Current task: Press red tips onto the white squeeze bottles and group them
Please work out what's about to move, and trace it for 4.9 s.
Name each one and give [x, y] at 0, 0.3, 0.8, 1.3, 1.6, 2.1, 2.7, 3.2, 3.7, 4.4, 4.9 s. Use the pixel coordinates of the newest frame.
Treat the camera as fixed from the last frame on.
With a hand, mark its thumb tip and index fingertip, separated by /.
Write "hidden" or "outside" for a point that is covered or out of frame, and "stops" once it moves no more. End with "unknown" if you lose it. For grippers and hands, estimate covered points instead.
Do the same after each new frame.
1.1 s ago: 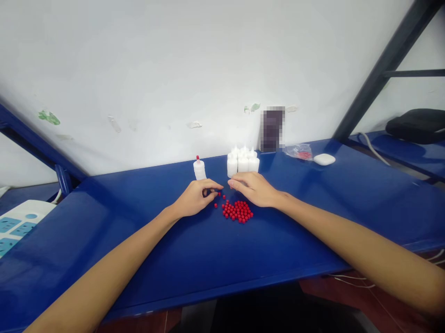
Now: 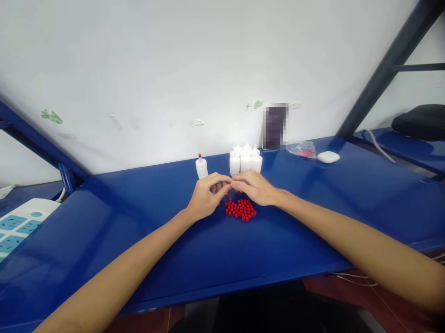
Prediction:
white nozzle cap: hidden [233, 185] [220, 182] stops
white nozzle cap: hidden hidden hidden [244, 185] [242, 184] [240, 183] [237, 182] [237, 183] hidden hidden [230, 182]
left hand: [232, 185]/[234, 184] [234, 185]/[237, 184] [218, 179]/[216, 179] [226, 192]/[227, 196] [227, 192]/[227, 197] [228, 192]/[228, 196] [229, 187]/[229, 187] [231, 187]/[234, 184] [229, 186]/[234, 184] [233, 185]/[237, 180] [228, 178]/[229, 178]
right hand: [230, 183]/[239, 193] [231, 183]/[239, 193] [230, 180]/[238, 184] [238, 175]/[238, 190] [237, 178]/[239, 192] [236, 178]/[237, 190] [240, 181]/[234, 188] [237, 185]/[230, 185] [231, 183]/[224, 184] [233, 180]/[224, 182] [230, 177]/[222, 175]

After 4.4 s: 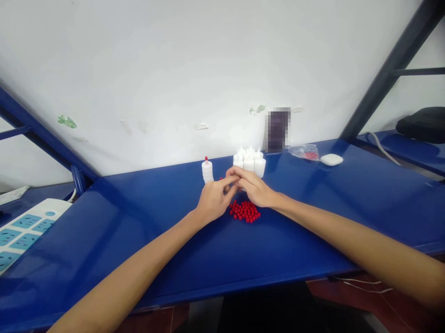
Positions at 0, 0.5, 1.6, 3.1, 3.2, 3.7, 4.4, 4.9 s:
white nozzle cap: hidden [235, 184] [273, 185] stops
pile of red tips: [245, 212] [245, 212] [245, 212] [234, 203] [237, 203] [248, 203] [266, 203] [254, 207]
left hand: [237, 186]/[241, 181] [232, 180]/[233, 180] [219, 176]/[221, 170] [281, 223]/[281, 216] [276, 219]/[276, 215] [263, 209]/[269, 204] [265, 213]/[271, 209] [262, 202]/[264, 199]
right hand: [237, 182]/[229, 183] [235, 178]/[226, 177] [246, 173]/[246, 180] [258, 167]/[259, 168] [257, 167]/[257, 168] [253, 163]/[256, 170] [261, 159]/[263, 163] [261, 159]/[263, 163]

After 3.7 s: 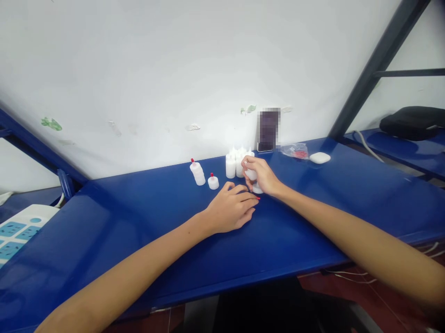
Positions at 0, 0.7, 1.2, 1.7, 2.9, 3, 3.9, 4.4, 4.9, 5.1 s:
white nozzle cap: [257, 190] [257, 190] [257, 190] [256, 189] hidden hidden hidden hidden [214, 170] [214, 175]
small red tip: hidden hidden hidden hidden hidden hidden [235, 174] [221, 168] [210, 163] [210, 168]
pile of red tips: [240, 203] [257, 203] [245, 207] [235, 209] stops
left hand: [254, 209]/[259, 203] [256, 213]/[262, 208] [252, 202]/[255, 199] [253, 193]/[248, 187] [282, 203]/[272, 201] [286, 205]/[273, 202] [240, 176]/[239, 176] [240, 178]/[241, 181] [212, 168]/[209, 168] [214, 172]/[213, 172]
right hand: [244, 164]/[246, 171] [251, 159]/[253, 163] [251, 159]/[253, 164] [250, 161]/[250, 165] [255, 151]/[257, 157] [259, 151]/[260, 157] [238, 171]/[247, 187] [233, 176]/[246, 190] [240, 179]/[240, 181] [239, 182]/[234, 174]

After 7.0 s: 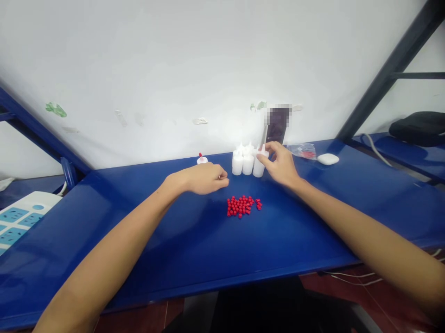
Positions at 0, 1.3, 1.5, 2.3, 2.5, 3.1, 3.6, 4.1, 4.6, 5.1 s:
white nozzle cap: [263, 154] [247, 172] [246, 173] [241, 169] [226, 160] [217, 169] [221, 167] stops
white nozzle cap: hidden hidden [253, 180] [251, 180] [251, 177] [257, 170] [254, 174] [253, 172] [250, 172] [249, 175]
small red tip: hidden [239, 168] [238, 169] hidden hidden hidden [219, 161] stops
left hand: [226, 184]/[214, 187] [242, 175]/[236, 178] [242, 175]/[238, 176] [244, 170]/[243, 172] [227, 155]/[223, 157] [225, 162]/[223, 157] [235, 216]/[215, 211] [220, 221]/[212, 217] [201, 225]/[200, 218] [208, 221]/[209, 223]
right hand: [258, 155]/[260, 153] [241, 175]/[241, 179] [244, 173]/[241, 181] [241, 165]/[251, 186] [241, 165]/[247, 181] [240, 171]/[251, 176] [244, 170]/[248, 179] [244, 172]/[247, 180] [241, 174]/[246, 181] [239, 177]/[245, 184]

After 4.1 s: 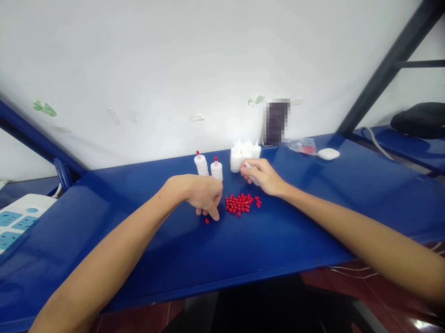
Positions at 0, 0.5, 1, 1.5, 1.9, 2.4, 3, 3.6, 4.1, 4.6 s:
white nozzle cap: [251, 169] [248, 170] [247, 172] [247, 179] [234, 165] [216, 146] [216, 160] [209, 158] stops
small red tip: [207, 221] hidden hidden hidden hidden [211, 143] [212, 151] [206, 149] stops
left hand: [218, 221]/[210, 216] [199, 224]/[198, 218] [205, 221]/[206, 223] [242, 175]/[247, 175] [246, 179]/[246, 179] [213, 144]/[210, 144] [213, 154]/[212, 152] [207, 153]/[205, 152] [217, 154]/[207, 167] [230, 179]/[217, 188]
right hand: [242, 169]/[245, 177] [239, 171]/[244, 179] [237, 175]/[243, 182] [242, 171]/[244, 187] [240, 173]/[248, 187] [243, 163]/[235, 170] [240, 169]/[236, 175] stops

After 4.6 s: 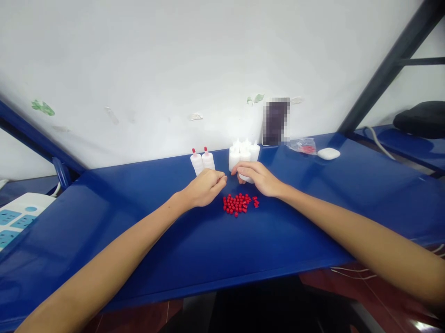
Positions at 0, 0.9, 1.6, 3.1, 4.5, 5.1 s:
pile of red tips: [238, 203] [252, 201] [258, 200] [237, 203] stops
left hand: [227, 179]/[215, 188] [257, 203]/[259, 197] [257, 199]/[257, 201] [224, 190]/[228, 189] [224, 184]/[226, 186] [223, 184]/[228, 186]
right hand: [237, 169]/[234, 177] [246, 166]/[246, 174] [245, 165]/[248, 173] [230, 172]/[238, 183] [235, 175]/[239, 185] [234, 184]/[229, 183]

